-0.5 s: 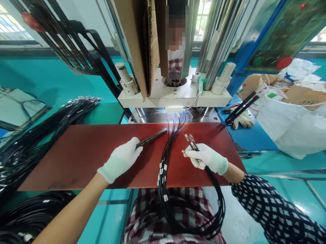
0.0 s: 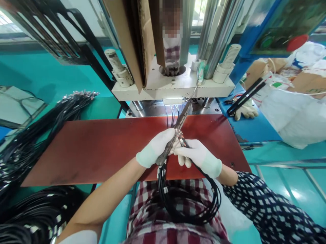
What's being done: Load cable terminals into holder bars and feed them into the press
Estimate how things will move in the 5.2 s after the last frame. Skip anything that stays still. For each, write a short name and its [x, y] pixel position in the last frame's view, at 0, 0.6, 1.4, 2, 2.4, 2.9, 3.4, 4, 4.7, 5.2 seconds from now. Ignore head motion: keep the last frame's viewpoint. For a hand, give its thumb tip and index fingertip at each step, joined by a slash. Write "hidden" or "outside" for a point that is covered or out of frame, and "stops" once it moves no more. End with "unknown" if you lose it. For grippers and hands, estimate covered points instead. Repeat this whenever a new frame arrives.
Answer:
bundle of black cables with terminals: [190, 218] [188, 213] [186, 209] [186, 209] [184, 209] [184, 208] [185, 208] stops
left hand: [177, 129]/[176, 144] [177, 130]/[177, 141] [173, 129]/[174, 139] [175, 131]/[176, 142] [174, 131]/[177, 142] [175, 133]/[175, 144] [177, 134]/[177, 144] stops
right hand: [174, 151]/[173, 156] [173, 151]/[178, 156] [184, 143]/[186, 147] [178, 137]/[180, 145] [175, 147]/[176, 154] [184, 142]/[180, 147] [183, 142]/[182, 145] [178, 144]/[181, 150] [187, 142]/[181, 145] [185, 145]/[191, 153]

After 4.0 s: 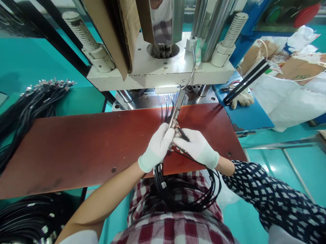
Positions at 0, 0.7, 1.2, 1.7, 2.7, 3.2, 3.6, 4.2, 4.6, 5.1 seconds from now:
bundle of black cables with terminals: [186, 206] [186, 207] [189, 205] [190, 199] [189, 206] [189, 210] [189, 207] [190, 206] stops
metal holder bar: [172, 123] [173, 125] [174, 127] [174, 130] [178, 126] [175, 126] [178, 128] [172, 123] [176, 126] [178, 127]
right hand: [174, 137]/[178, 144] [185, 136]/[178, 138] [183, 138]/[189, 146] [183, 133]/[190, 142] [178, 136]/[180, 141] [185, 127]/[188, 135] [183, 131]/[188, 137] [194, 118]/[192, 125] [187, 123]/[191, 130] [199, 114]/[195, 117]

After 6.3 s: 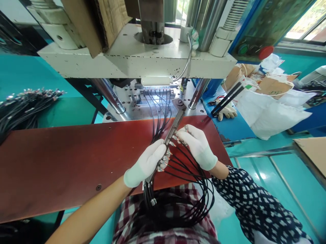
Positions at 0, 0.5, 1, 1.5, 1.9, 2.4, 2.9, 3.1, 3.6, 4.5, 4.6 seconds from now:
left hand: [166, 145]/[167, 154] [167, 149]/[163, 155] [166, 145]/[163, 155] [168, 149]/[162, 156] [169, 147]/[165, 158] [170, 150]/[163, 157] [169, 149]/[163, 157] stops
right hand: [180, 131]/[184, 140] [178, 132]/[184, 141] [185, 130]/[185, 141] [184, 134]/[188, 147] [186, 135]/[190, 147] [185, 134]/[189, 146] [188, 136]/[190, 143] [190, 136]/[191, 143] [187, 139]/[187, 142] [179, 148]/[179, 150] [178, 149]/[178, 149]

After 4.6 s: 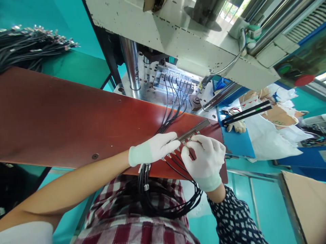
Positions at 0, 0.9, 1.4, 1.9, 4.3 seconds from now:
bundle of black cables with terminals: [169, 211] [165, 212] [164, 212] [162, 213] [128, 150]
metal holder bar: [178, 80] [178, 80] [178, 80] [178, 80] [158, 106]
left hand: [180, 141]/[170, 148] [179, 139]/[169, 147] [179, 139]/[169, 146] [179, 140]/[170, 147] [139, 148]/[147, 154]
right hand: [188, 145]/[188, 146] [177, 150]/[177, 153] [172, 154]/[173, 155] [172, 153]/[172, 154] [166, 110]/[171, 106]

